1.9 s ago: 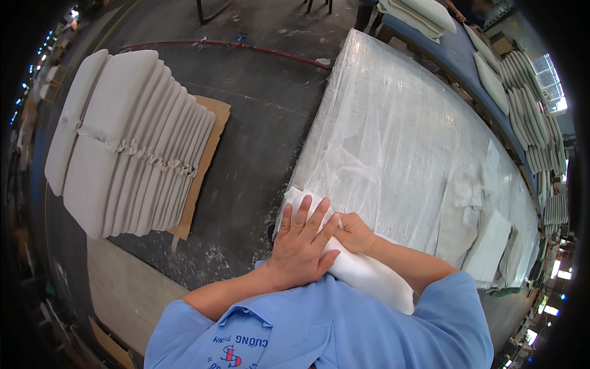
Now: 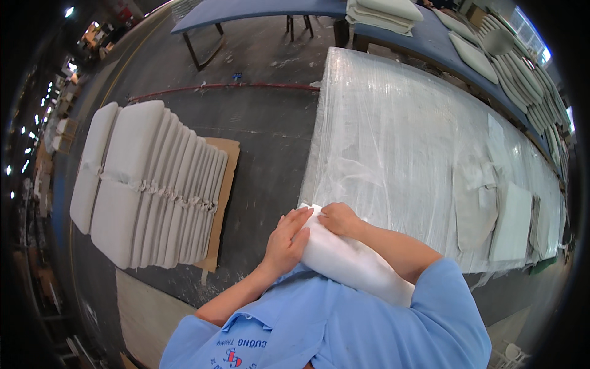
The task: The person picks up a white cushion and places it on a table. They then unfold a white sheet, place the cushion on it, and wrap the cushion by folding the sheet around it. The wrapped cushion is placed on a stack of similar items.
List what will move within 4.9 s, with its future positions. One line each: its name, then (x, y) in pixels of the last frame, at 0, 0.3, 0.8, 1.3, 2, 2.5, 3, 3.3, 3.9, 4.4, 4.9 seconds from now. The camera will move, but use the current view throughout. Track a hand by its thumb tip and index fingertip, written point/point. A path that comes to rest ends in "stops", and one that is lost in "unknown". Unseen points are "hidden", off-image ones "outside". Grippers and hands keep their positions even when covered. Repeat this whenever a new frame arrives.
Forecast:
white batting-wrapped foam cushion: (348, 258) (363, 261) (362, 264) (380, 267) (394, 268) (397, 265) (412, 247) (414, 248) (389, 259) (372, 267) (366, 266)
thin scrap of white batting: hidden (365, 201) (378, 228) (379, 236) (370, 221) (369, 220) (455, 196) (488, 185) stops
left hand: (304, 231)/(309, 213) (317, 245)/(324, 227) (323, 250)/(328, 239) (321, 241)/(328, 228) (400, 285)/(399, 274) (405, 278)/(403, 271) (409, 248)/(403, 246) (414, 229)/(405, 213) (374, 242)/(355, 223) (373, 268)/(356, 246) (367, 278)/(358, 253)
right hand: (318, 217)/(323, 217) (364, 172)/(364, 172) (411, 253)/(405, 260) (415, 272)/(413, 277) (401, 224)/(405, 216) (370, 222)/(373, 218) (465, 182)/(461, 179) (510, 195)/(506, 203) (397, 247)/(372, 233) (375, 236)/(352, 232) (352, 246)/(357, 254)

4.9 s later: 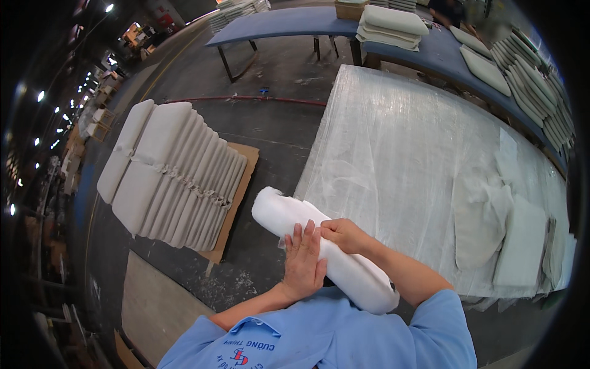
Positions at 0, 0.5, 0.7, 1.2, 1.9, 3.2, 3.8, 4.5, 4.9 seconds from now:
white batting-wrapped foam cushion: (327, 249) (326, 247) (328, 243) (327, 234) (322, 189) (325, 203) (323, 208) (316, 210) (316, 211)
left hand: (325, 259)/(314, 229) (271, 214)/(248, 195) (273, 206)/(249, 189) (267, 210)/(259, 203) (335, 220)/(317, 194) (298, 154)/(309, 143) (316, 154)/(318, 156) (313, 158)/(312, 162) (271, 180)/(276, 169)
right hand: (317, 229)/(325, 240) (294, 204)/(303, 203) (290, 197)/(301, 194) (298, 170)/(291, 182) (377, 183)/(344, 187) (315, 179)/(341, 185) (326, 182)/(334, 196) (309, 168)/(314, 186) (307, 171)/(311, 187)

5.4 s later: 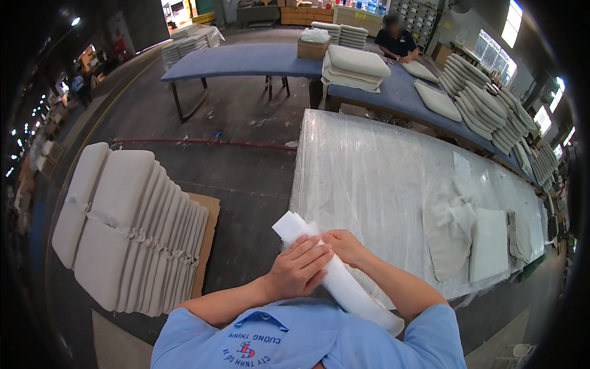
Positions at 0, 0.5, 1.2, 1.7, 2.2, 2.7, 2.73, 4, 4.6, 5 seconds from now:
white batting-wrapped foam cushion: (336, 275) (337, 274) (347, 273) (348, 274) (344, 278) (345, 276) (347, 276) (350, 274) (349, 268) (359, 277)
left hand: (324, 270)/(330, 254) (325, 268)/(333, 253) (340, 265)/(350, 246) (350, 269)/(352, 264) (350, 264)/(346, 262) (363, 286)/(376, 263) (363, 286)/(377, 263) (376, 309)/(388, 292) (383, 291)/(387, 275) (380, 288)/(381, 271)
right hand: (321, 233)/(321, 248) (310, 222)/(305, 234) (365, 244)/(367, 249) (356, 284)/(365, 284) (356, 273)/(359, 282) (357, 267)/(350, 272) (360, 267)/(352, 273) (374, 285)/(375, 292) (363, 270)/(359, 277) (384, 276)/(377, 283)

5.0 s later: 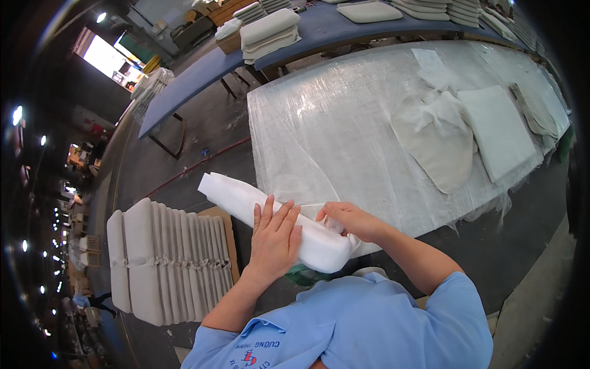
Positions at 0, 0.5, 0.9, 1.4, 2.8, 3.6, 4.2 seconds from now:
white batting-wrapped foam cushion: (278, 221) (278, 224) (279, 219) (281, 220) (283, 223) (275, 228) (268, 232)
left hand: (297, 228)/(296, 209) (317, 244)/(322, 221) (324, 244)/(325, 223) (334, 256)/(336, 249) (326, 262)/(321, 221) (333, 267)/(329, 254) (337, 266)/(329, 260)
right hand: (323, 212)/(322, 222) (312, 225)/(315, 232) (331, 245)/(330, 245) (310, 225)/(316, 226) (320, 250)/(321, 250) (298, 209)/(305, 219) (217, 197)/(231, 203)

